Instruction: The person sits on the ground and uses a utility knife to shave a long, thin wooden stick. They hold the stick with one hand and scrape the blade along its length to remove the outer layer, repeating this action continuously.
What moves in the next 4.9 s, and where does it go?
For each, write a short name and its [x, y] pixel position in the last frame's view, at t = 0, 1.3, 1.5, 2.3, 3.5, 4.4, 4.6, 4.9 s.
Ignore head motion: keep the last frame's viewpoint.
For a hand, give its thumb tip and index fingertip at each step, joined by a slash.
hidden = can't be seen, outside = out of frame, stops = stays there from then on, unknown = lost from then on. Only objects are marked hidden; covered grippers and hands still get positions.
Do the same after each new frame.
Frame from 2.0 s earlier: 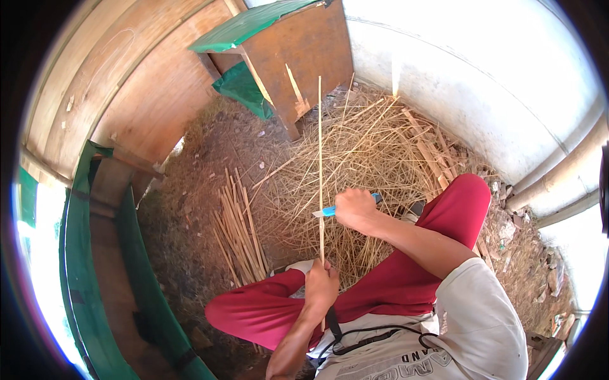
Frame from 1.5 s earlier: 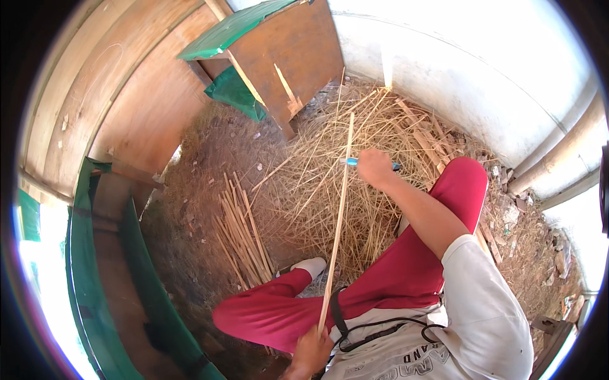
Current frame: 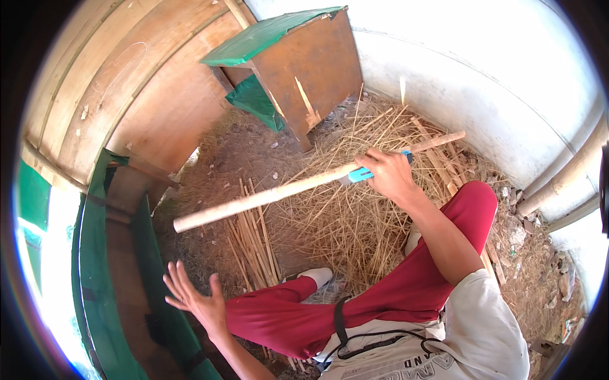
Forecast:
long thin bamboo stick: [319, 180] [372, 156] [377, 154] [353, 163] [332, 219] [316, 232] [317, 238] [317, 245]
blue utility knife: [371, 171] [388, 130] [398, 133] [381, 151] [368, 169] [352, 172] [351, 193] [347, 204]
left hand: [212, 279]/[182, 265] [255, 321]/[239, 324] [257, 308]/[250, 307] [328, 231]/[308, 212] [314, 293]/[313, 275] [319, 270]/[312, 281] [317, 276]/[310, 284] [315, 284]/[310, 289]
right hand: [369, 168]/[359, 160] [366, 131]/[364, 132] [379, 121]/[375, 124] [358, 144]/[356, 148] [348, 162]/[351, 164] [342, 182]/[352, 183] [347, 198]/[356, 198] [348, 208]/[354, 209]

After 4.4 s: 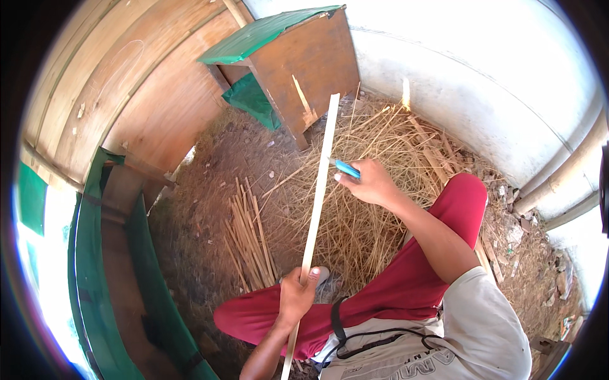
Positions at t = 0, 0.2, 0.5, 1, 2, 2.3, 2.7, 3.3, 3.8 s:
long thin bamboo stick: [313, 230] [314, 236] [314, 243] [317, 257] [303, 271] [302, 262] [317, 249] [331, 274] [312, 253]
blue utility knife: [349, 170] [348, 191] [345, 203] [346, 212] [388, 180] [358, 170] [346, 210] [376, 183] [337, 219]
left hand: [317, 269]/[310, 280] [314, 275]/[307, 283] [313, 283]/[307, 288] [317, 295]/[313, 302] [288, 345]/[285, 352] [293, 316]/[296, 324] [306, 297]/[312, 312] [313, 321]/[314, 336] [302, 298]/[307, 313]
right hand: [339, 180]/[349, 181] [345, 196]/[354, 196] [345, 206]/[351, 207] [346, 214]/[349, 215] [384, 183]/[389, 186] [354, 177]/[363, 187] [350, 217]/[361, 216] [376, 186]/[378, 187] [346, 224]/[350, 224]

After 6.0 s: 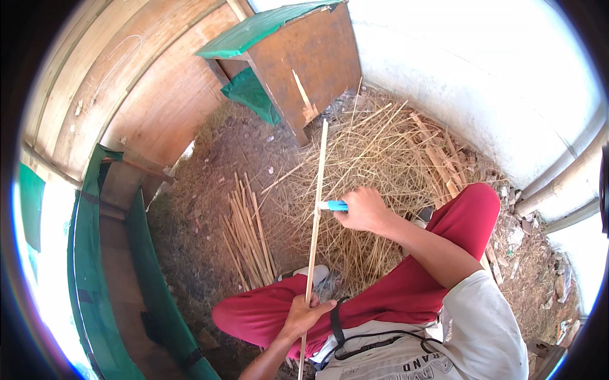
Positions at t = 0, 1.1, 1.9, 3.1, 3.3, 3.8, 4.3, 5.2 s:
long thin bamboo stick: [314, 243] [329, 277] [313, 262] [297, 274] [303, 265] [316, 250] [319, 256] [307, 269]
blue utility knife: [340, 206] [374, 190] [353, 201] [378, 193] [367, 188] [346, 210] [346, 210] [344, 186]
left hand: [332, 301]/[309, 310] [322, 355]/[303, 351] [322, 326]/[306, 329] [313, 357]/[293, 354] [319, 342]/[298, 341] [322, 309]/[314, 315] [322, 316]/[318, 320] [319, 348]/[300, 350]
right hand: [343, 208]/[350, 211] [373, 191]/[376, 190] [357, 208]/[358, 205] [377, 194]/[379, 193] [367, 195]/[369, 192] [351, 216]/[352, 215] [347, 209]/[351, 211] [341, 195]/[350, 200]

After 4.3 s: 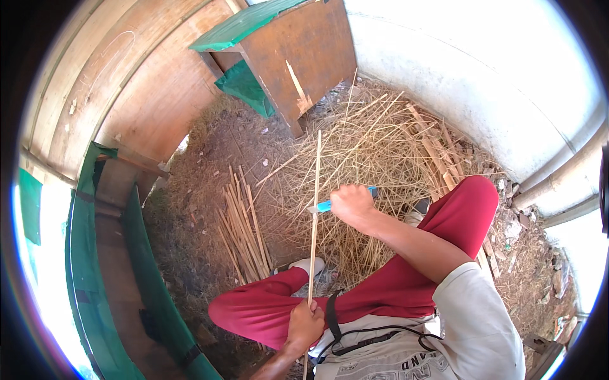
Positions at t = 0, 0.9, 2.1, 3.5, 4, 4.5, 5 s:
long thin bamboo stick: [313, 249] [301, 263] [321, 224] [315, 220] [309, 238] [309, 239] [307, 233]
blue utility knife: [341, 201] [338, 177] [358, 171] [359, 164] [338, 197] [337, 205] [339, 202]
left hand: [318, 310]/[314, 314] [315, 343]/[296, 345] [314, 279]/[307, 273] [306, 261]/[301, 265] [303, 265]/[307, 274] [304, 273]/[311, 282] [299, 269]/[308, 275]
right hand: [342, 201]/[345, 203] [335, 186]/[345, 192] [336, 165]/[337, 171] [335, 159]/[338, 165] [338, 203]/[349, 202] [340, 211]/[347, 209] [340, 207]/[347, 208]

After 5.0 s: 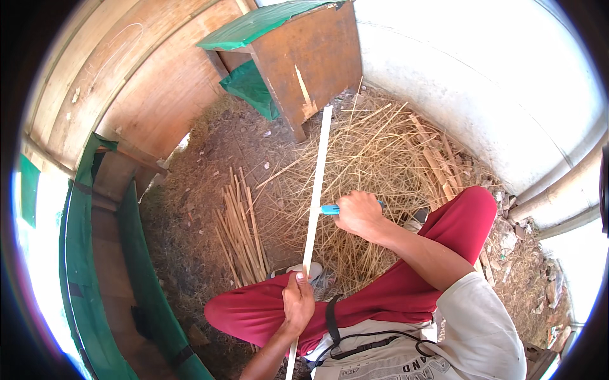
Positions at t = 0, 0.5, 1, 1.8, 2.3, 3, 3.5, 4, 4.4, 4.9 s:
long thin bamboo stick: [310, 237] [315, 254] [318, 273] [316, 263] [290, 271] [310, 255] [319, 260] [302, 267] [310, 251] [319, 251]
blue utility knife: [343, 208] [344, 214] [365, 181] [347, 211] [376, 192] [345, 201] [349, 209] [351, 178] [338, 205] [348, 207]
left hand: [301, 273]/[309, 279] [306, 282]/[313, 297] [296, 316]/[305, 334] [305, 296]/[314, 311] [278, 323]/[288, 340] [303, 291]/[307, 304] [311, 294]/[318, 310] [296, 309]/[299, 321] [312, 280]/[313, 286] [328, 294]/[316, 299]
right hand: [343, 213]/[350, 215] [345, 215]/[349, 219] [364, 186]/[370, 189] [346, 213]/[350, 216] [374, 197]/[375, 195] [345, 209]/[355, 210] [355, 208]/[359, 209] [356, 187]/[360, 189] [341, 208]/[351, 212] [345, 212]/[351, 214]

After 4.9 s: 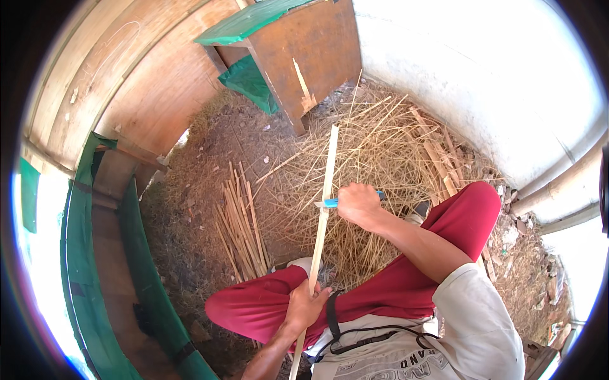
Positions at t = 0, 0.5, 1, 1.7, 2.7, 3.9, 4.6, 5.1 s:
long thin bamboo stick: [319, 245] [324, 264] [304, 270] [309, 246] [325, 267] [313, 245] [312, 241] [319, 256]
blue utility knife: [348, 200] [362, 186] [371, 179] [332, 204] [365, 188] [346, 185] [340, 194] [347, 200]
left hand: [328, 288]/[316, 293] [320, 325]/[312, 326] [309, 336]/[299, 340] [315, 284]/[309, 296] [321, 325]/[314, 323] [320, 317]/[300, 313] [325, 294]/[309, 309] [330, 319]/[313, 324]
right hand: [345, 206]/[351, 207] [357, 189]/[362, 191] [370, 183]/[373, 183] [341, 213]/[344, 211] [362, 189]/[365, 192] [327, 187]/[330, 193] [336, 198]/[343, 199] [352, 202]/[354, 204]

